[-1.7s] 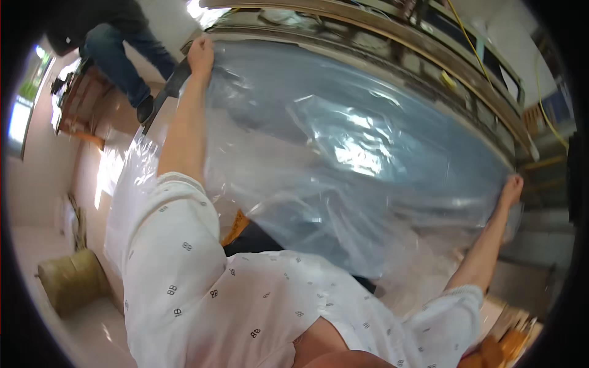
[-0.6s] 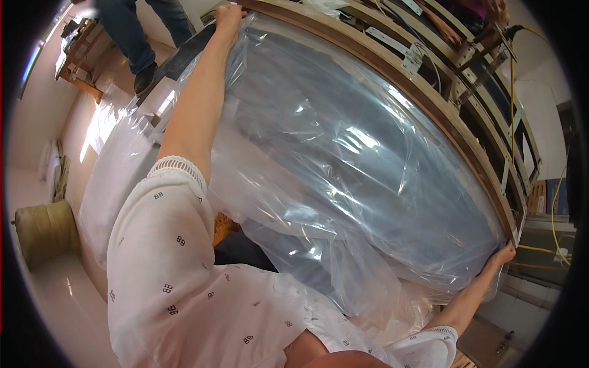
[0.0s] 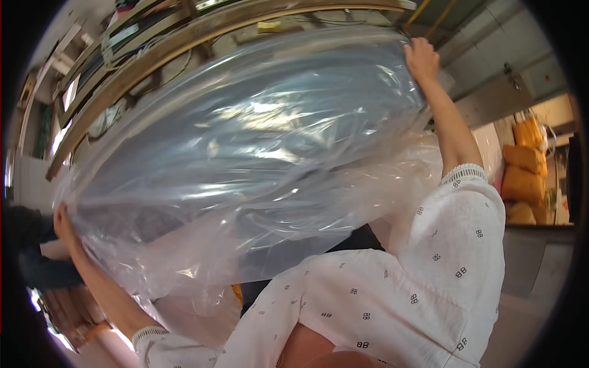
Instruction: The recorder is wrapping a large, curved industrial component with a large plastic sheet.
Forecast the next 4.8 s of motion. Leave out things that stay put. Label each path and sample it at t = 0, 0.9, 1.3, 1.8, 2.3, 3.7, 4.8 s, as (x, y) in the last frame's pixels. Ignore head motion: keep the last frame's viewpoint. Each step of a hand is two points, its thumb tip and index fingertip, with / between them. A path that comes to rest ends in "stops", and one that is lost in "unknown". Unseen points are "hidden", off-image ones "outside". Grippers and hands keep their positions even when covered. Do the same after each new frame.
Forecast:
large clear plastic sheet: (248, 161) (320, 172) (325, 178) (261, 169) (260, 163) (237, 178) (174, 263)
left hand: (62, 205)/(62, 204) (152, 218)/(146, 216) (166, 267)/(162, 267) (98, 167)/(99, 167) (103, 139)/(100, 152) (235, 71)/(226, 68) (150, 325)/(140, 315)
right hand: (408, 45)/(414, 42) (397, 70)/(400, 59) (393, 47)/(392, 45) (369, 30)/(371, 30) (369, 28)/(377, 27) (358, 99)/(344, 68) (239, 131)/(230, 124)

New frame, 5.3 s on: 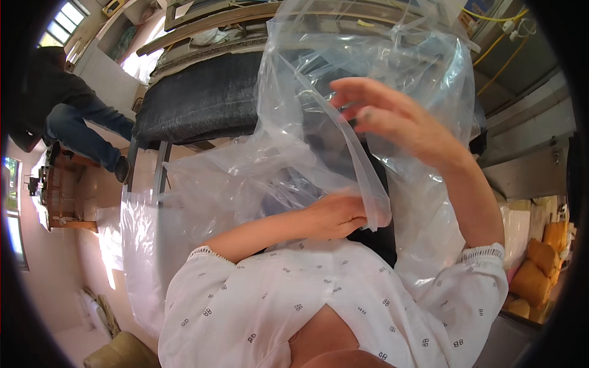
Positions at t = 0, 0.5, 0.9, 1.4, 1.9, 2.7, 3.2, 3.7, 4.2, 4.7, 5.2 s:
large clear plastic sheet: (336, 138) (360, 141) (354, 142) (345, 147) (349, 143) (353, 139) (336, 138) (341, 123) (342, 122) (338, 121) (351, 140)
left hand: (364, 220)/(379, 219) (289, 92)/(291, 83) (330, 125)/(327, 107) (306, 110)/(312, 97) (324, 104)/(324, 92) (352, 62)/(353, 44) (322, 49)/(316, 51) (326, 34)/(315, 38) (326, 35)/(312, 44) (319, 34)/(317, 45) (385, 40)/(382, 27)
right hand: (367, 104)/(348, 95) (365, 162)/(348, 144) (372, 169)/(345, 146) (386, 168)/(347, 138) (391, 98)/(388, 93) (374, 62)/(368, 61) (367, 45)/(368, 46) (369, 39)/(379, 40) (387, 34)/(394, 42) (376, 45)/(372, 50) (391, 55)/(388, 57)

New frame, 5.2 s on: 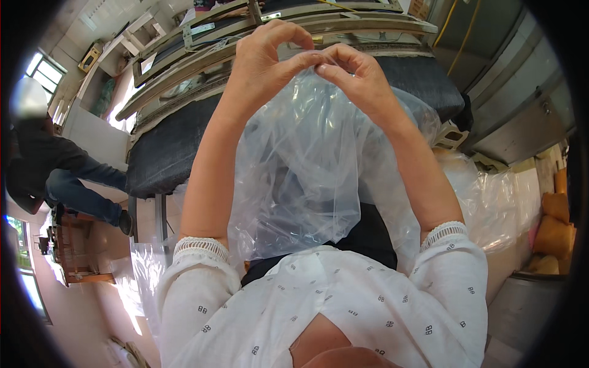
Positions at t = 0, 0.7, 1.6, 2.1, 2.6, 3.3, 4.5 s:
large clear plastic sheet: (304, 166) (287, 164) (258, 169) (276, 197) (298, 193) (361, 138) (288, 150)
left hand: (312, 56)/(307, 44) (285, 57)/(280, 48) (93, 129)/(97, 126) (110, 175)/(110, 175) (139, 153)/(139, 151) (122, 169)/(121, 171) (128, 139)/(129, 141)
right hand: (321, 70)/(321, 71) (329, 111)/(327, 111) (332, 177)/(332, 171) (396, 263)/(397, 266) (480, 230)/(482, 223) (492, 63)/(495, 52) (253, 216)/(231, 205)

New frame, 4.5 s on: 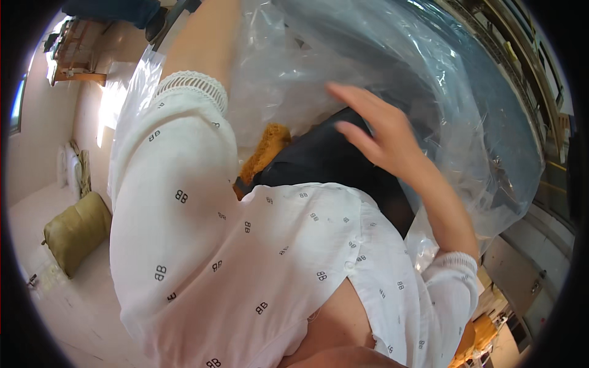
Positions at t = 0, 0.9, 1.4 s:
large clear plastic sheet: (387, 78) (389, 82) (414, 118)
right hand: (349, 129)/(339, 97) (458, 172)/(471, 159) (493, 229)/(496, 215)

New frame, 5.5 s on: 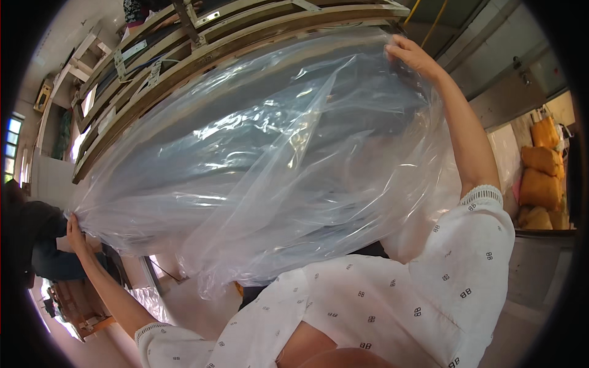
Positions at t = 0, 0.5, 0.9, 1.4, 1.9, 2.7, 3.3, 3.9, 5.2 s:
large clear plastic sheet: (267, 161) (246, 222) (238, 221) (231, 217) (255, 185) (246, 168) (241, 173) (270, 187) (322, 199)
left hand: (72, 214)/(76, 213) (95, 235)/(99, 232) (101, 219)/(104, 214) (97, 229)/(99, 219) (86, 212)/(86, 208) (109, 160)/(106, 165) (99, 182)/(99, 182) (79, 230)/(79, 230) (266, 127)/(258, 116)
right hand: (388, 48)/(397, 55) (418, 59)/(417, 63) (414, 60)/(410, 44) (388, 79)/(390, 75) (380, 16)/(378, 15) (366, 25)/(374, 24) (378, 20)/(385, 28) (363, 80)/(374, 84) (427, 77)/(440, 93)

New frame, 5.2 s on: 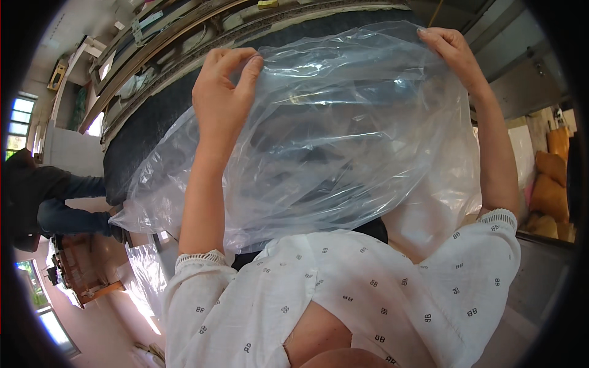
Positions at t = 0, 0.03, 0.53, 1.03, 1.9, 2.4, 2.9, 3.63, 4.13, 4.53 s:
large clear plastic sheet: (313, 138) (314, 137) (320, 143) (288, 170) (292, 174) (315, 131) (286, 131) (248, 163) (286, 147) (340, 131)
left hand: (260, 62)/(253, 54) (262, 62)/(253, 53) (253, 65)/(252, 66) (74, 241)/(74, 240) (93, 196)/(93, 197) (103, 179)/(105, 181) (101, 181)/(103, 180) (105, 159)/(106, 163) (115, 142)/(115, 145) (133, 122)/(132, 121)
right hand: (423, 32)/(439, 50) (423, 32)/(440, 49) (417, 52)/(423, 57) (363, 155)/(357, 151) (428, 153)/(423, 149) (501, 18)/(497, 21) (410, 25)/(415, 18) (264, 213)/(254, 203) (329, 54)/(334, 38) unknown

